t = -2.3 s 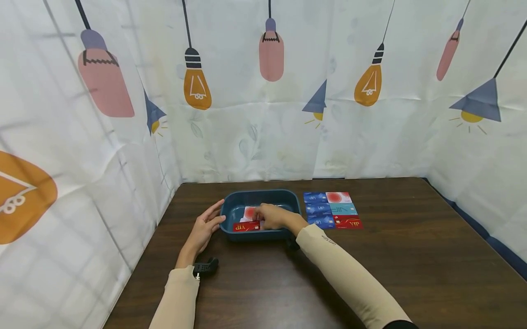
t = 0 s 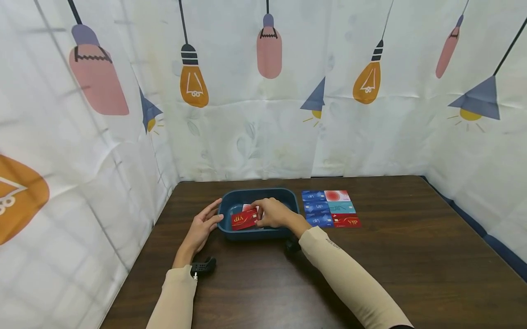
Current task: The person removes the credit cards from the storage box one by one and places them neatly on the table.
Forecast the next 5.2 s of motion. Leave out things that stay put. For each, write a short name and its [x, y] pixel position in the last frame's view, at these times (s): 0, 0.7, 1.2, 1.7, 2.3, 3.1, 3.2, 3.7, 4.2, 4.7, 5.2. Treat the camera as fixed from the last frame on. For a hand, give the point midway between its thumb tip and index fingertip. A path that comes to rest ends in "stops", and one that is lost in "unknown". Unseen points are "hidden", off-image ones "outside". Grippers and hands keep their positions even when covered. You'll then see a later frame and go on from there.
red VIP card: [245, 219] [247, 217] [249, 213] [255, 209] [262, 204] [277, 200] [280, 200] [293, 199] [310, 198] [320, 204] [321, 215]
right hand: [243, 218] [244, 214] [248, 210] [255, 205] [262, 200] [278, 198] [280, 198] [295, 197] [313, 198] [323, 204] [324, 214]

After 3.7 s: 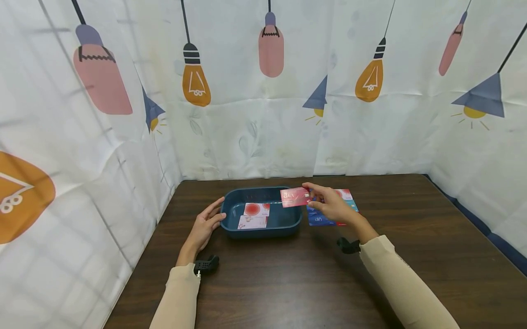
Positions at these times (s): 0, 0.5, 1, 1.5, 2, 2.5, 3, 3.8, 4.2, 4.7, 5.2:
red VIP card: [296, 197] [312, 197] [323, 203] [323, 213] [323, 225] [325, 229] [325, 232] stops
right hand: [297, 196] [315, 196] [325, 202] [327, 212] [325, 222] [326, 227] [327, 231] [327, 238] stops

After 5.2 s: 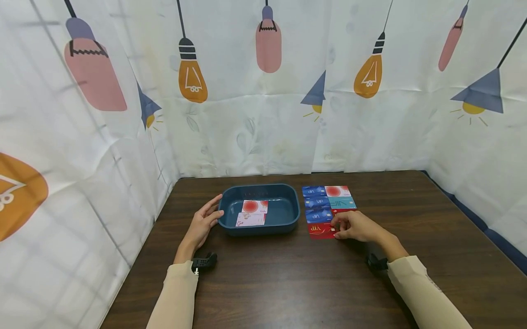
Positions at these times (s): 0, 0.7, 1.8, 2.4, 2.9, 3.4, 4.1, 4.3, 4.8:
right hand: [327, 235] [327, 234] [286, 209] [248, 213] [247, 222] [248, 222] [248, 215] stops

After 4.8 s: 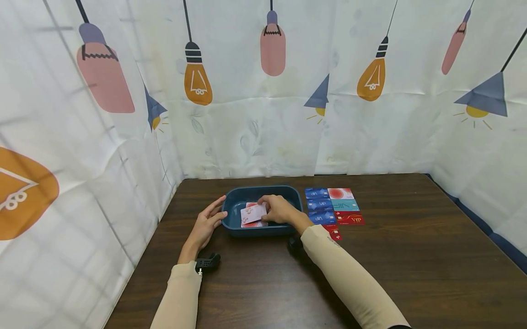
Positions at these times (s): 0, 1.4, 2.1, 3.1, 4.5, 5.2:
pale pink patterned card: [254, 213] [263, 203] [279, 205] [304, 211] [336, 223] [350, 227]
right hand: [250, 213] [262, 200] [279, 203] [306, 210] [338, 222] [353, 227]

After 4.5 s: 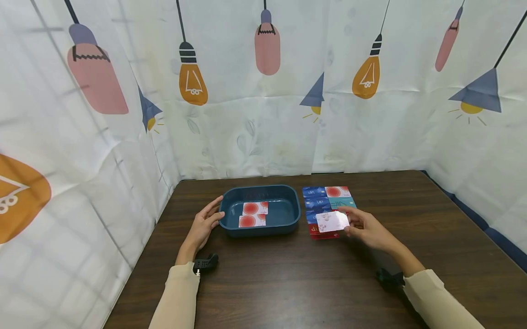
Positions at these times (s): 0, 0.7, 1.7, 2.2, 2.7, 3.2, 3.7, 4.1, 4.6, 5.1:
pale pink patterned card: [333, 221] [347, 225] [354, 231] stops
right hand: [335, 220] [350, 225] [356, 231] [356, 232] [355, 233] [355, 233] [355, 232] [355, 231] [354, 230] [347, 222]

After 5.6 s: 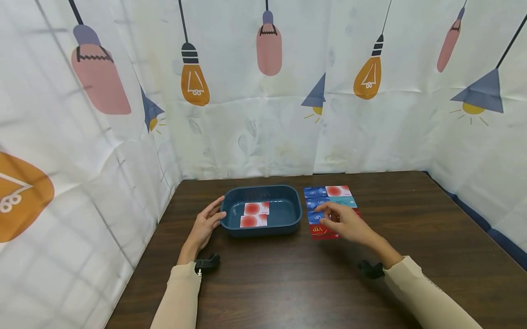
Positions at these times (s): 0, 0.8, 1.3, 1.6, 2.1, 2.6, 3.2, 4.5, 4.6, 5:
white card with red circle: [254, 221] [254, 221] [254, 221] [253, 222] [253, 221] [254, 220] [253, 217] [250, 207] [250, 207] [254, 204]
right hand: [311, 220] [254, 213] [252, 223] [252, 223] [253, 223] [254, 223] [250, 217] [248, 206] [248, 204] [252, 200]

